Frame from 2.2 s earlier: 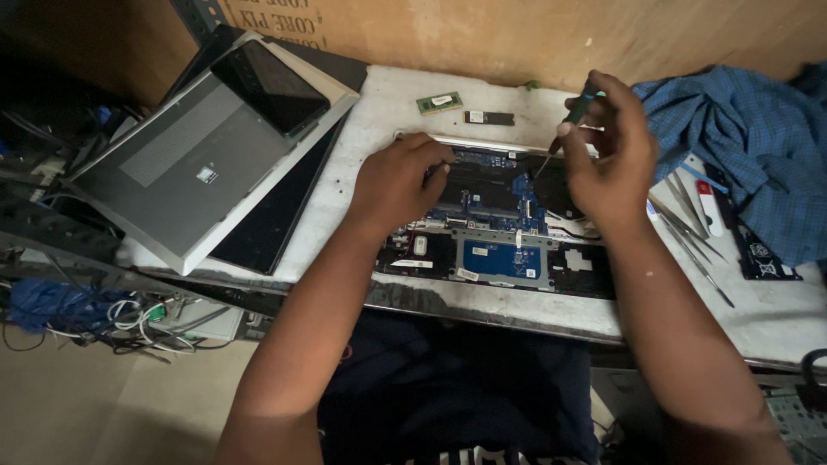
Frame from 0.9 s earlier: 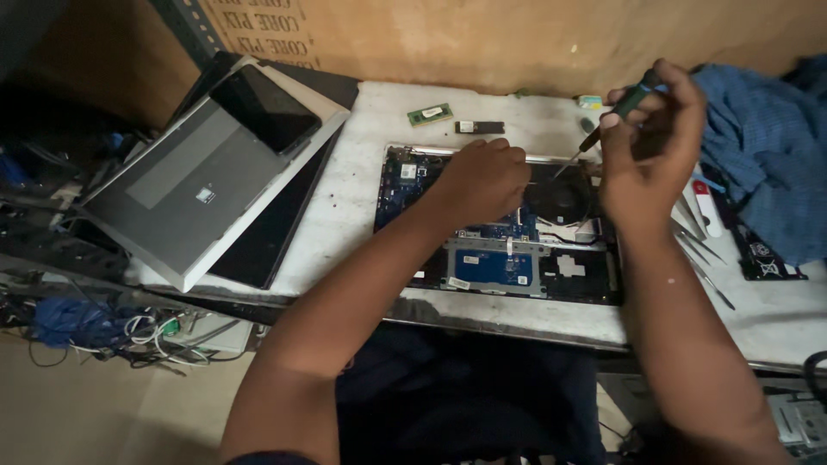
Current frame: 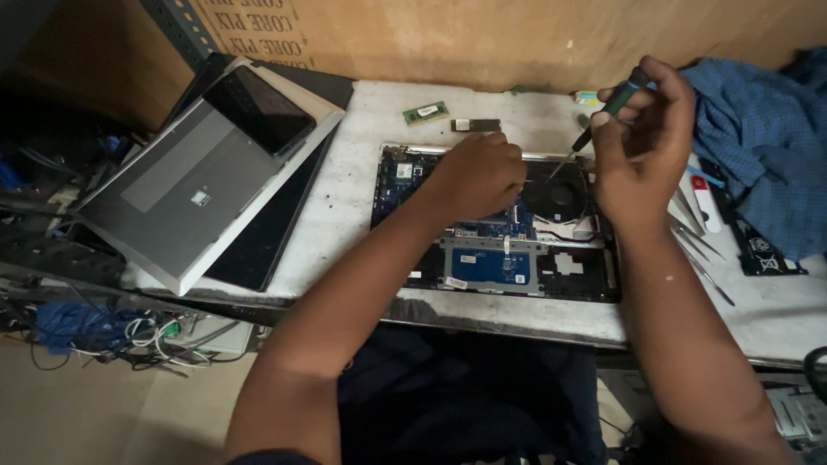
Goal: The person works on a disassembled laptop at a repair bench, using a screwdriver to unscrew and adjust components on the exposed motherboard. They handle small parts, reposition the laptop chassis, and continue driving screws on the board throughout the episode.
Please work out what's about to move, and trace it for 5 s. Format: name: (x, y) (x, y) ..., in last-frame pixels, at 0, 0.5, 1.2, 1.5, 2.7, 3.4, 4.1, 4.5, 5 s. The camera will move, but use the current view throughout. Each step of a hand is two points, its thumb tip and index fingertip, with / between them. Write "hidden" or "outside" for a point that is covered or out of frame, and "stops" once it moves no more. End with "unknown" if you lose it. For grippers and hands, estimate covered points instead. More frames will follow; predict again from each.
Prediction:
green and black precision screwdriver: (594, 124) (593, 124) (534, 153) (520, 163) (576, 151) (569, 153) (568, 151) (564, 153) (562, 154)
left hand: (515, 187)/(509, 187) (519, 185)/(515, 179) (488, 182)/(490, 177) (488, 185)/(487, 181) (482, 198)/(480, 186) (483, 198)/(479, 188) (483, 197)/(478, 187) (479, 194)/(475, 187) (476, 193)/(475, 186)
right hand: (601, 117)/(645, 75) (599, 116)/(641, 76) (525, 179)/(536, 137) (505, 186)/(516, 146) (618, 123)/(658, 115) (595, 130)/(637, 116) (593, 128)/(640, 112) (586, 131)/(629, 118) (589, 131)/(635, 117)

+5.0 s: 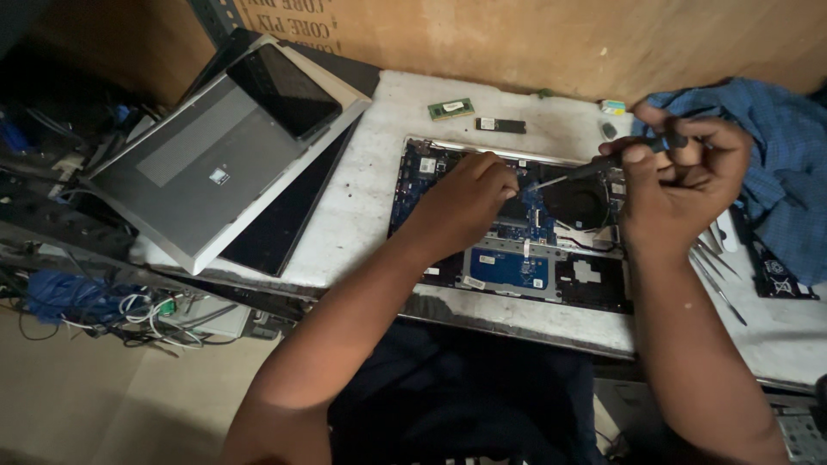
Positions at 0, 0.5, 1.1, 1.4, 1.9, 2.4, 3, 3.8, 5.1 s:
green and black precision screwdriver: (603, 163) (601, 164) (535, 114) (433, 90) (406, 87) (404, 91) (409, 92) (420, 83) (430, 80)
left hand: (508, 195)/(509, 188) (510, 197)/(508, 189) (476, 175)/(478, 173) (403, 143)/(413, 137) (387, 142)/(397, 137) (390, 143)/(396, 140) (390, 143)/(399, 143) (390, 137)/(396, 135) (406, 141)/(402, 134)
right hand: (635, 142)/(686, 131) (627, 139)/(677, 132) (542, 117)/(576, 68) (440, 74)/(450, 13) (404, 70)/(408, 14) (403, 77)/(404, 22) (407, 80)/(412, 28) (427, 65)/(438, 18) (439, 64)/(458, 20)

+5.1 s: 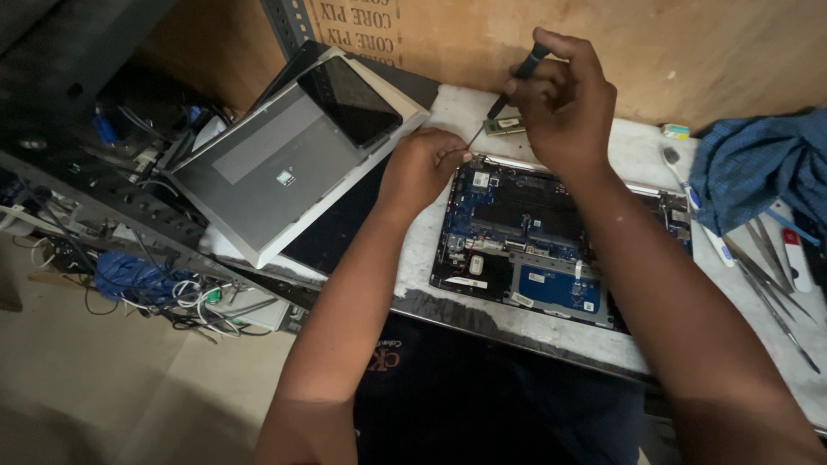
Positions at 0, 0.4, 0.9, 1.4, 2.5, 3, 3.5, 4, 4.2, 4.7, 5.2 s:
green and black precision screwdriver: (503, 99) (502, 99) (505, 100) (502, 105) (486, 113) (479, 114) (466, 115) (461, 109) (474, 113) stops
left hand: (467, 156)/(464, 149) (469, 155)/(467, 147) (468, 150)/(471, 147) (458, 166)/(456, 145) (459, 166)/(455, 141) (458, 166)/(454, 143) (460, 166)/(457, 140) (445, 128)/(445, 109) stops
right hand: (513, 84)/(539, 43) (506, 82)/(536, 41) (506, 85)/(538, 45) (504, 87)/(531, 49) (484, 103)/(503, 59) (472, 106)/(490, 57) (464, 92)/(474, 70) (474, 94)/(464, 55) (469, 95)/(485, 63) (456, 92)/(473, 65) (473, 93)/(485, 62)

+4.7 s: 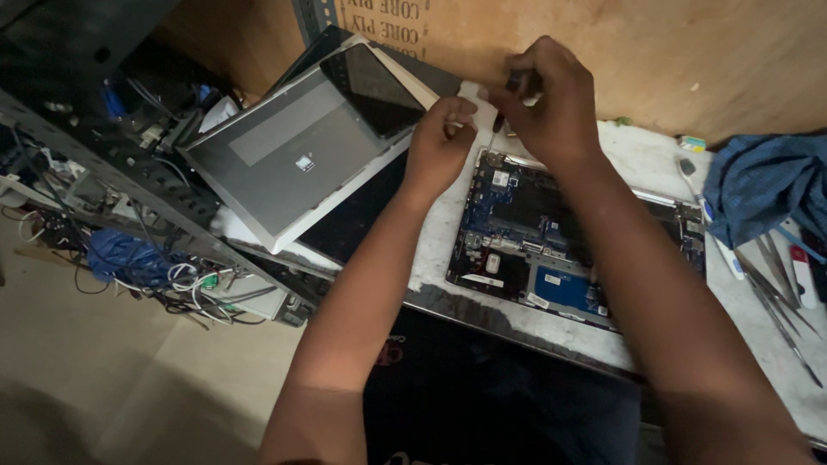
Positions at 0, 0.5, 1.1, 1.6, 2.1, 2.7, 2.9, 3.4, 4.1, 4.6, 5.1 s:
green and black precision screwdriver: (501, 112) (502, 106) (505, 108) (575, 118) (766, 224) (751, 244) (739, 242) (748, 237) (764, 222) (727, 214) (736, 219)
left hand: (471, 125)/(472, 109) (472, 122)/(472, 105) (446, 124)/(443, 96) (417, 188)/(420, 185) (431, 192)/(436, 187) (440, 197)/(442, 190) (437, 195)/(440, 190) (441, 193)/(446, 188) (507, 188)/(511, 175) (521, 178)/(529, 158) (514, 177)/(517, 147)
right hand: (489, 87)/(510, 61) (507, 89)/(523, 59) (490, 95)/(524, 65) (574, 115)/(619, 82) (806, 202)/outside (772, 212)/(797, 199) (763, 214)/(787, 192) (778, 205)/(803, 182) (786, 204)/(789, 180) (740, 215)/(743, 202) (748, 211)/(746, 210)

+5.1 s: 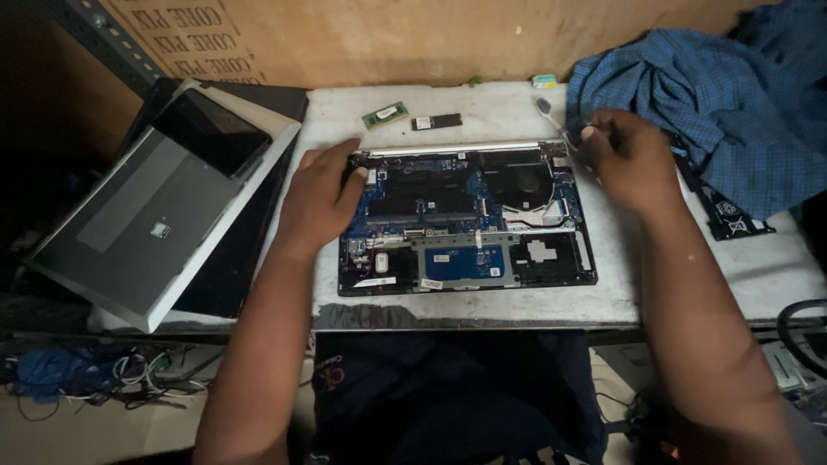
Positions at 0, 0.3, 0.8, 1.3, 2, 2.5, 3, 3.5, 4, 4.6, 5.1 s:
green and black precision screwdriver: (581, 142) (582, 141) (614, 148) (619, 158) (614, 157) (606, 159) (596, 161) (585, 164) (581, 161) (559, 161) (556, 162)
left hand: (360, 172)/(355, 142) (358, 172)/(354, 143) (320, 167)/(322, 143) (250, 192)/(259, 178) (281, 215)/(282, 210) (285, 218)/(284, 208) (382, 226)/(377, 221) (497, 212)/(497, 206) (496, 221)/(501, 216) (487, 212)/(484, 207) (487, 216)/(488, 214)
right hand: (586, 132)/(587, 131) (587, 131)/(587, 104) (635, 95)/(654, 80) (640, 103)/(615, 117) (625, 107)/(609, 123) unknown

